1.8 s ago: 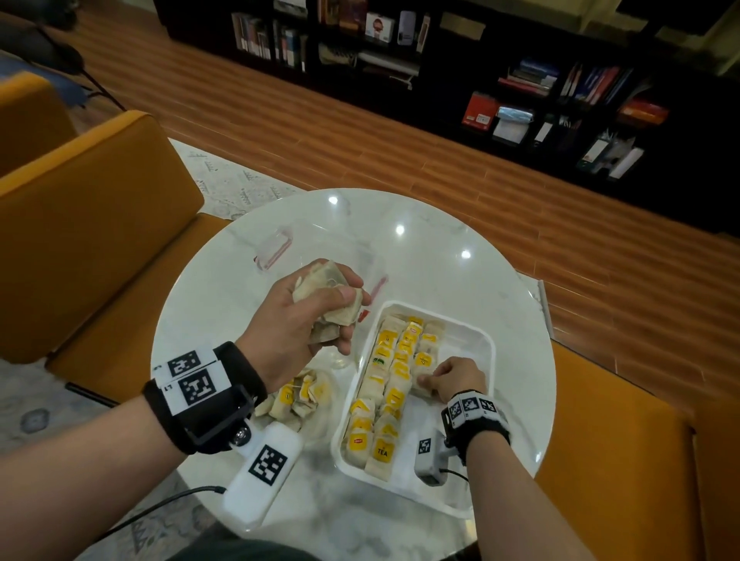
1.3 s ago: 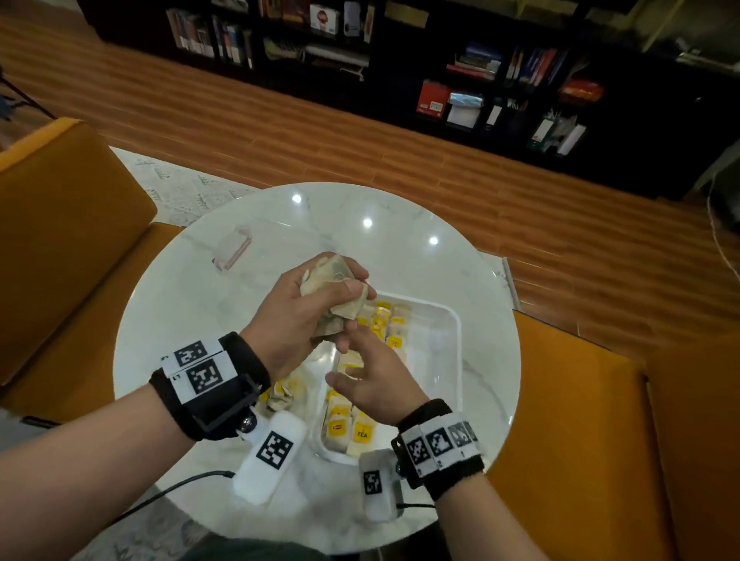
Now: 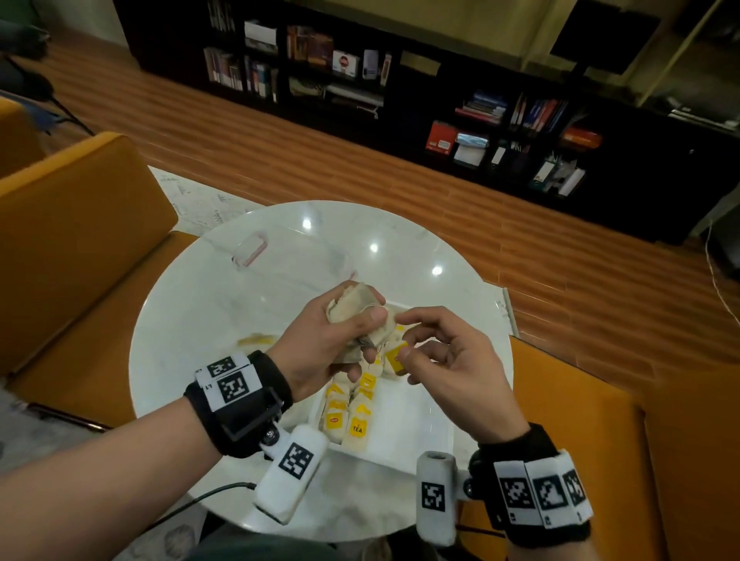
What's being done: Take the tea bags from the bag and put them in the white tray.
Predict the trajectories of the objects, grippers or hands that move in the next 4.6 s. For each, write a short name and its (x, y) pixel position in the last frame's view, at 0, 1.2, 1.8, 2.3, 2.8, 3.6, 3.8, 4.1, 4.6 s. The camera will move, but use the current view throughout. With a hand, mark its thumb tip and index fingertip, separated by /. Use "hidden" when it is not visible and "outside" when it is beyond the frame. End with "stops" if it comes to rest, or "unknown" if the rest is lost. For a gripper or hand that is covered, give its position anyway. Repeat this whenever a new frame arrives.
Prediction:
bunch of tea bags: (357, 315) (346, 303) (336, 274) (323, 294) (332, 309) (344, 319) (343, 329) (342, 334) (348, 332)
tea bag with yellow tag: (397, 357) (438, 309) (393, 373) (394, 367) hidden hidden hidden hidden hidden
tea bag with yellow tag: hidden hidden hidden hidden hidden (408, 325) (387, 331) (393, 332) (381, 299)
left hand: (386, 310)/(382, 304) (369, 285)/(379, 288) (358, 256)/(370, 259) (344, 278)/(355, 279) (349, 291)/(365, 289) (355, 289)/(374, 299) (356, 284)/(381, 292) (350, 272)/(383, 306) (383, 319)/(386, 317)
right hand: (402, 350)/(398, 321) (443, 307)/(451, 307) (404, 381)/(399, 375) (392, 375)/(400, 375) (373, 378)/(364, 339) (372, 322)/(375, 293) (356, 335)/(348, 303) (367, 319)/(365, 314) (400, 300)/(397, 295)

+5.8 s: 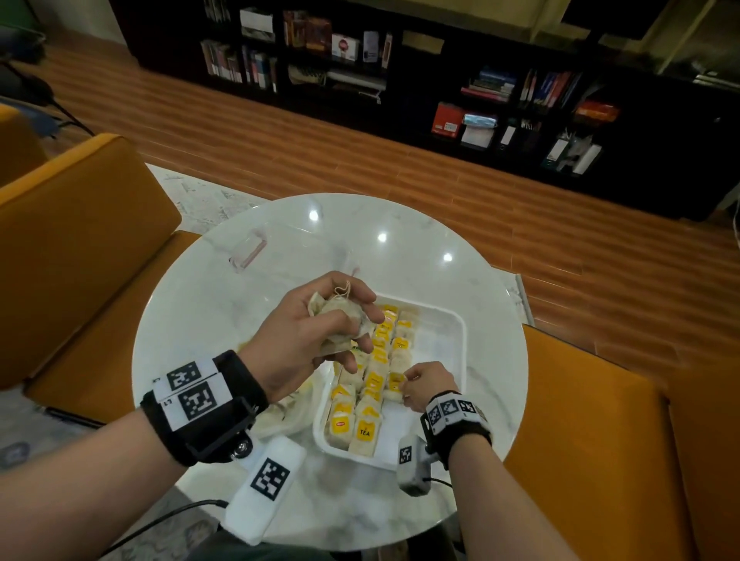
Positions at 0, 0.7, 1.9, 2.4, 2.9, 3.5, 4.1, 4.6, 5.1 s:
bunch of tea bags: (336, 319) (352, 323) (343, 340) (347, 346) (367, 349) (361, 326) (361, 336) (368, 341) (338, 339)
tea bag with yellow tag: hidden hidden hidden (385, 344) (395, 346) (390, 319) (392, 333) (396, 325) (396, 389)
left hand: (357, 328)/(371, 304) (372, 323)/(377, 303) (353, 316)/(373, 321) (361, 323)/(388, 332) (398, 339)/(398, 339) (382, 314)/(391, 322) (391, 323)/(396, 340) (385, 327)/(396, 332) (339, 342)/(357, 336)
right hand: (404, 385)/(402, 382) (387, 379)/(386, 314) (388, 340)/(380, 332) (408, 334)/(399, 329) (412, 334)/(404, 328) (433, 321)/(442, 288) (404, 316)/(431, 274) (413, 319)/(411, 319) (400, 383)/(401, 385)

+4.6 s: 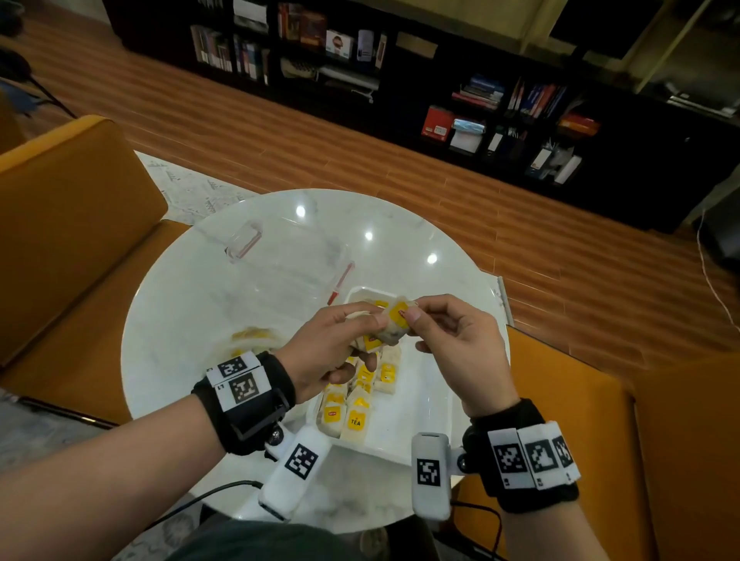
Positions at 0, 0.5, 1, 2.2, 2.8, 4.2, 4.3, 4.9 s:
bunch of tea bags: (368, 332) (337, 330) (338, 324) (354, 335) (350, 346) hidden hidden hidden
tea bag with yellow tag: (397, 317) (389, 381) (386, 386) (383, 390) (383, 390) hidden hidden hidden
tea bag with yellow tag: hidden hidden hidden (395, 321) (397, 335) (382, 399) stops
tea bag with yellow tag: hidden hidden hidden hidden hidden (340, 341) (349, 343) (396, 363)
left hand: (385, 319)/(395, 324) (338, 333)/(355, 328) (345, 323)/(345, 315) (380, 316)/(378, 312) (366, 330)/(375, 327) (340, 336)/(341, 335) (350, 334)/(349, 335) (404, 356)/(397, 348)
right hand: (412, 311)/(411, 312) (392, 375)/(393, 377) (389, 384)/(390, 382) (408, 329)/(404, 326) (410, 331)/(408, 329) (386, 357)/(393, 355) (372, 353)/(377, 342) (399, 364)/(407, 341)

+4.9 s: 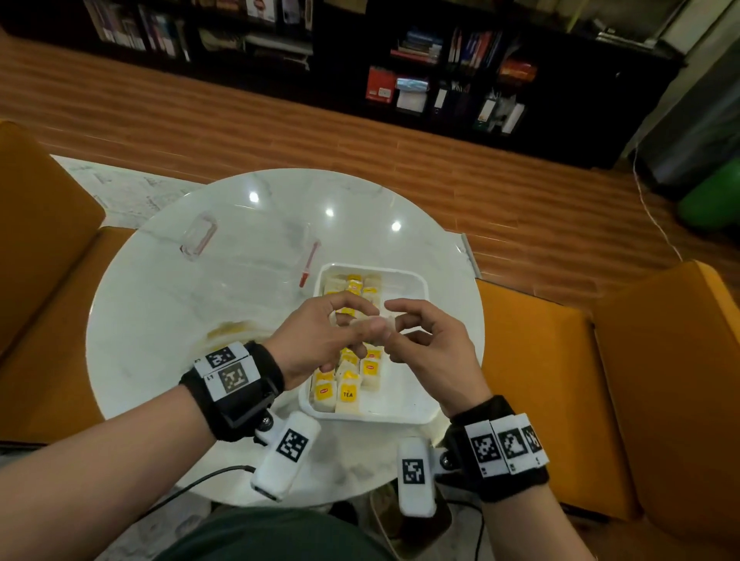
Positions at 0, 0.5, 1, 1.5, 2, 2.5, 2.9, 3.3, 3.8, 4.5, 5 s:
tea bag with yellow tag: (377, 331) (388, 313) (388, 310) (392, 333) (372, 383) (371, 386) (372, 382) (373, 384) (373, 384) (373, 384) hidden
tea bag with yellow tag: hidden hidden hidden hidden hidden (288, 333) (301, 328) (329, 328) (368, 330) (393, 349) (373, 391)
left hand: (384, 322)/(376, 316) (390, 324)/(383, 304) (381, 315)/(381, 315) (366, 324)/(368, 307) (316, 326)/(321, 313) (291, 317)/(314, 309) (295, 333)/(318, 312) (329, 326)/(335, 306) (365, 314)/(362, 295) (353, 353)/(343, 336) (306, 385)/(315, 349)
right hand: (380, 331)/(384, 308) (394, 333)/(400, 328) (417, 328)/(411, 306) (405, 328)/(402, 329) (378, 378)/(372, 377) (380, 380)/(374, 377) (371, 372)/(379, 367) (360, 333)/(364, 333) (378, 324)/(380, 319) (397, 349)/(392, 349) (380, 380)/(377, 376)

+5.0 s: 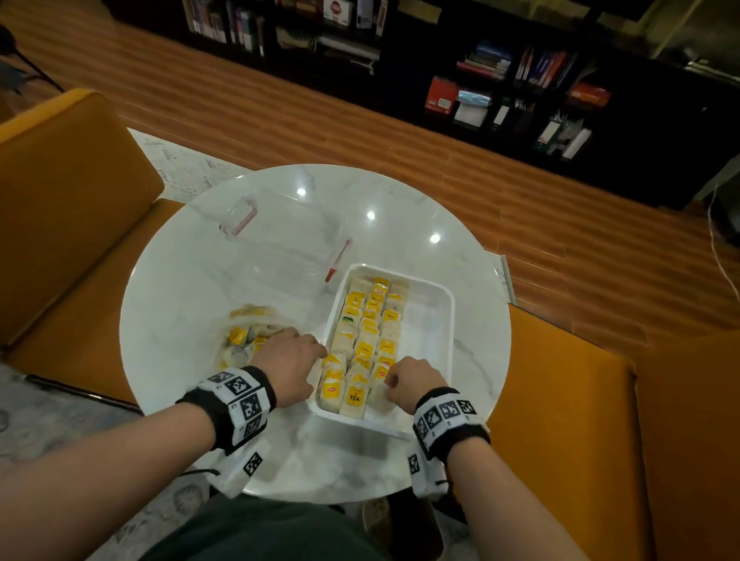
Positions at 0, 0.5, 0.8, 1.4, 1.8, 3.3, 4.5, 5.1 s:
clear plastic bag of tea bags: (245, 340) (265, 362) (236, 349) (238, 343) (225, 346) (214, 368) stops
bunch of tea bags: hidden hidden hidden hidden hidden (236, 284) (196, 297) (191, 292)
left hand: (315, 380)/(329, 345) (297, 343)/(302, 335) (227, 345)/(227, 342) (216, 321)/(228, 327) (227, 317)/(231, 330) (220, 246)/(261, 282) (212, 276)/(219, 285) (206, 270)/(214, 282)
right hand: (390, 389)/(387, 384) (375, 368)/(380, 369) (264, 347)/(258, 349) (287, 364)/(295, 358) (261, 354)/(265, 318) (234, 283)/(235, 281) (231, 339)/(223, 337) (237, 358)/(232, 355)

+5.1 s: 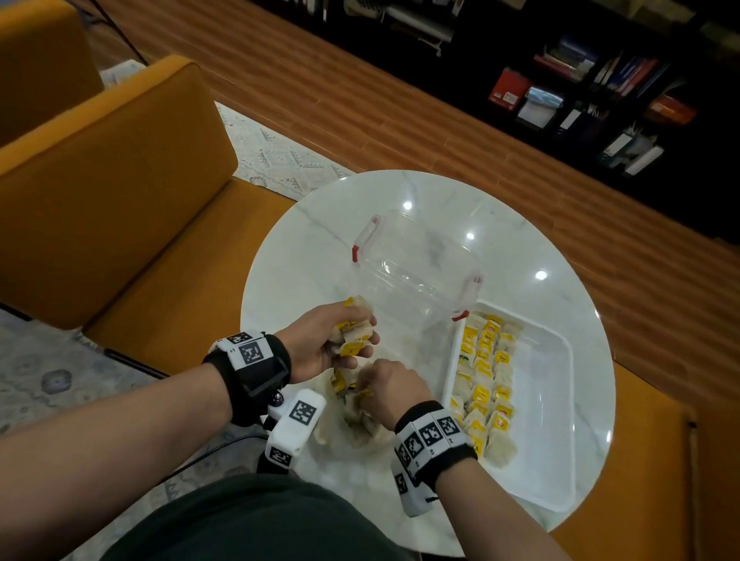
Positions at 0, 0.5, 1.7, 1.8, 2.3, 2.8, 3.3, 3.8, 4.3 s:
bunch of tea bags: (350, 333) (348, 332) (509, 386) (508, 384) (511, 396) (493, 406) (547, 366) (556, 375) (556, 382)
tea bag with yellow tag: (360, 397) (423, 377) (586, 382) (597, 388) (637, 421) (545, 439) (540, 476) (505, 458) (506, 458)
left hand: (367, 311)/(373, 324) (368, 312)/(376, 321) (536, 382)/(537, 373) (538, 382)/(538, 370) (532, 382)/(532, 379) (513, 388)/(514, 385) (563, 353)/(558, 350) (574, 362)/(575, 360) (576, 374)/(567, 368)
right hand: (367, 394)/(357, 387) (409, 384)/(410, 378) (578, 382)/(588, 372) (589, 387)/(600, 374) (628, 418)/(632, 411) (543, 440)/(536, 422) (536, 467)/(530, 464) (515, 452)/(505, 446) (513, 451)/(505, 383)

